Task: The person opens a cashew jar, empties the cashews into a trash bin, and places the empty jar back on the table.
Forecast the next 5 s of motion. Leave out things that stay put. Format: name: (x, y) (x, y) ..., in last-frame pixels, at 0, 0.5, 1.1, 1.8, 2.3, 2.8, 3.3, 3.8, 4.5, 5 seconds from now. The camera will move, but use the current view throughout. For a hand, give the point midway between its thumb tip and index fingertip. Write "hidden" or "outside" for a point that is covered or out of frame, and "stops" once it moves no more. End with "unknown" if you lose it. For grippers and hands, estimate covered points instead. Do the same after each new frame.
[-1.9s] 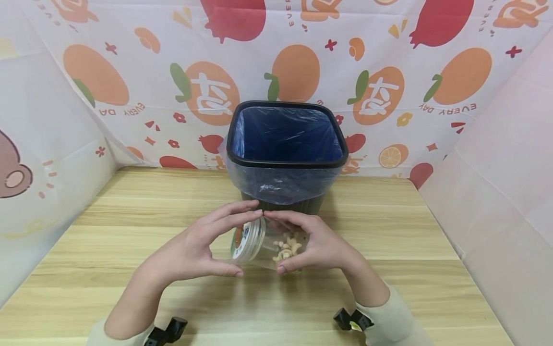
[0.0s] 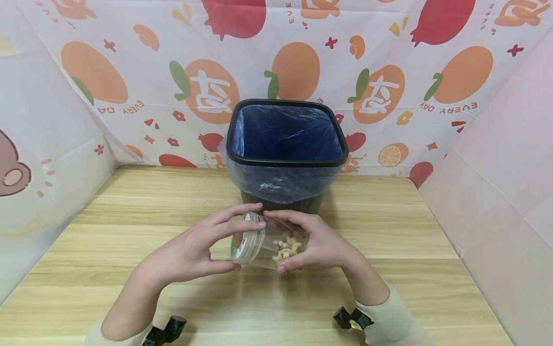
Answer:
round jar lid with colorful label: (245, 238) (243, 239) (229, 233) (199, 230) (187, 228) (184, 228) (186, 231) (186, 232) (183, 228) (183, 228)
left hand: (236, 248) (234, 245) (222, 234) (197, 233) (183, 232) (179, 234) (179, 237) (181, 236) (198, 168) (239, 167)

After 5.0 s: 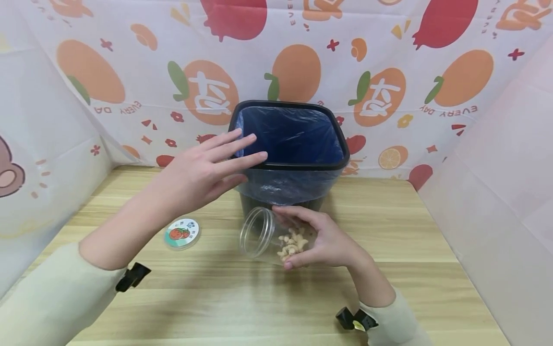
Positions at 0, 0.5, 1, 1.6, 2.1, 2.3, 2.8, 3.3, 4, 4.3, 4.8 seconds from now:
clear plastic jar: (276, 238) (306, 223) (331, 194) (340, 147) (340, 124) (340, 121) (337, 117) (334, 113) (324, 115) (321, 115) (318, 114)
bunch of cashews: (292, 245) (323, 231) (351, 205) (358, 166) (360, 143) (360, 138) (355, 135) (338, 129) (326, 129) stops
right hand: (266, 239) (296, 223) (322, 191) (333, 143) (329, 118) (325, 114) (319, 110) (314, 106) (300, 112) (298, 112) (293, 111)

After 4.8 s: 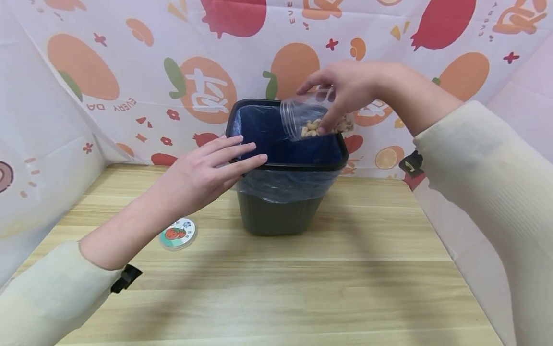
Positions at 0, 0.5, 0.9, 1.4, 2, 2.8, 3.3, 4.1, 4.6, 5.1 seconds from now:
clear plastic jar: (317, 114) (316, 113) (315, 112) (314, 110) (315, 112) (318, 109) (322, 108) (347, 102) (367, 108) (391, 128)
bunch of cashews: (322, 127) (294, 138) (300, 136) hidden hidden hidden hidden hidden hidden hidden
right hand: (292, 111) (291, 109) (290, 108) (289, 110) (288, 113) (292, 111) (298, 106) (334, 96) (359, 101) (385, 115)

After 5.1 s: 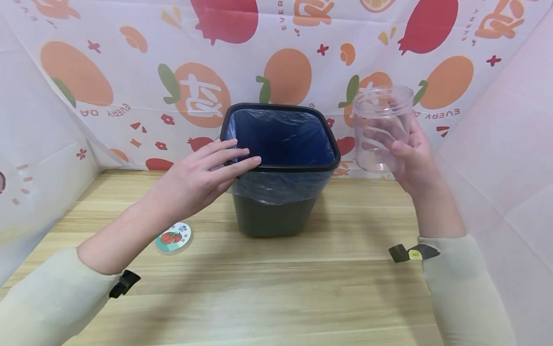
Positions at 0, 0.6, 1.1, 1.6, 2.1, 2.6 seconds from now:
clear plastic jar: (382, 130) (390, 150) (382, 172) (367, 190) (354, 204) (348, 215)
right hand: (375, 117) (381, 139) (373, 161) (357, 183) (345, 199) (337, 208)

